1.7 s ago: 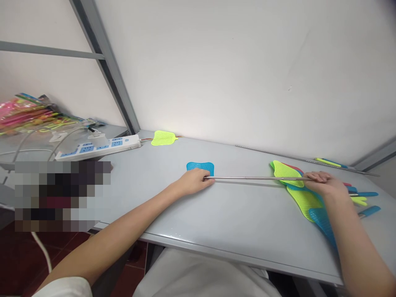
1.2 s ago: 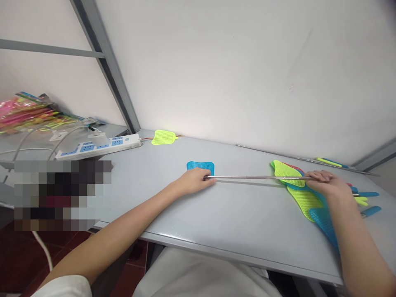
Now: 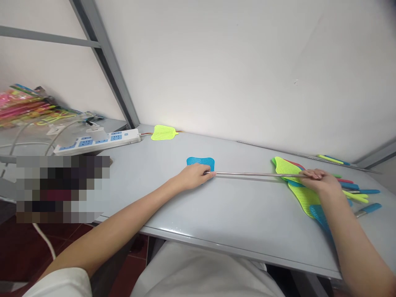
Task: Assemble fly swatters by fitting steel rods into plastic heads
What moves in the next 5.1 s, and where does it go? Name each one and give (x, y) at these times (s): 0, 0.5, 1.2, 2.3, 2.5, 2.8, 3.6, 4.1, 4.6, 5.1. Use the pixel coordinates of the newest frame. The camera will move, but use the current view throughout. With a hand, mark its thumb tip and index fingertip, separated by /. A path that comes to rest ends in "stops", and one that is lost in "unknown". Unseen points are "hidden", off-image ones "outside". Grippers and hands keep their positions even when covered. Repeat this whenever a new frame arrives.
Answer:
telescopic steel rod: (261, 174) (259, 174) (258, 175) (257, 175) (257, 175) (257, 174) (262, 175) (263, 176) (260, 176) (251, 181)
left hand: (216, 173)/(204, 179) (214, 172)/(203, 179) (214, 173)/(203, 178) (214, 173)/(203, 179) (214, 173)/(203, 178) (214, 172)/(203, 178) (216, 174)/(206, 182) (217, 176)/(210, 181) (216, 176)/(208, 180) (222, 183)/(215, 189)
right hand: (313, 173)/(323, 175) (309, 173)/(319, 175) (309, 172)/(319, 175) (310, 174)/(319, 175) (310, 174)/(319, 175) (311, 174)/(319, 175) (320, 172)/(328, 176) (324, 173)/(330, 179) (324, 172)/(326, 179) (302, 171)/(304, 179)

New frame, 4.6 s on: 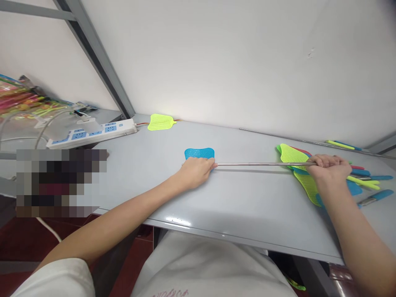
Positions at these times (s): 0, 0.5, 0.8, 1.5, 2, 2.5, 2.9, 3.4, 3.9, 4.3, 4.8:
telescopic steel rod: (264, 164) (254, 170) (248, 170) (246, 169) stops
left hand: (217, 165)/(209, 170) (224, 173)/(216, 179) (222, 172)/(214, 177) (221, 169)/(211, 176) (222, 168)/(212, 176) (222, 169)/(212, 178) (222, 169)/(212, 179) (222, 171)/(212, 179) stops
right hand: (334, 158)/(335, 166) (310, 158)/(312, 166) (298, 162)/(302, 170) (289, 163)/(296, 169) (288, 163)/(296, 168) (287, 164)/(294, 167) (285, 163)/(293, 167) stops

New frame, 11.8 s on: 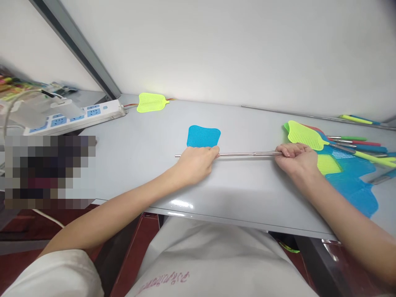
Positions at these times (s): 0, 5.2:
telescopic steel rod: (238, 154) (232, 173)
right hand: (295, 146)/(302, 153) (272, 144)/(280, 156)

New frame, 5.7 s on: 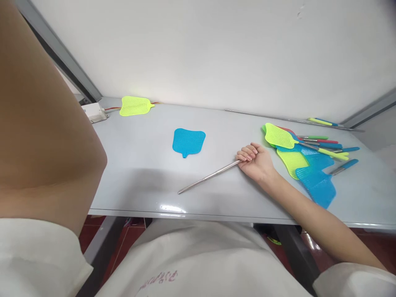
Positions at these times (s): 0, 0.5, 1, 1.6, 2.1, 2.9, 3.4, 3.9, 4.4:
telescopic steel rod: (217, 172) (215, 164) (221, 154) (225, 149) (230, 152) (232, 157) (233, 157) (229, 160) (227, 162)
right hand: (251, 145)/(258, 155) (254, 143)/(258, 154) (257, 142)/(261, 151) (266, 140)/(272, 147) (274, 138)/(279, 147) (276, 138)/(280, 147) (277, 138)/(279, 149) (269, 143)/(269, 155) (260, 147)/(261, 158)

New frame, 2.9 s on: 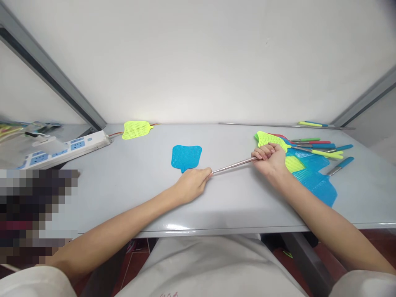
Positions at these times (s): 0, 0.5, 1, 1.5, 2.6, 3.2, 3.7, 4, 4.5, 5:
right hand: (268, 145)/(273, 154) (269, 146)/(273, 155) (261, 151)/(264, 162) (254, 155)/(257, 166) (253, 154)/(258, 162) (258, 151)/(264, 159) (257, 152)/(262, 161) (256, 154)/(260, 164) (254, 154)/(258, 163) (252, 155)/(258, 163)

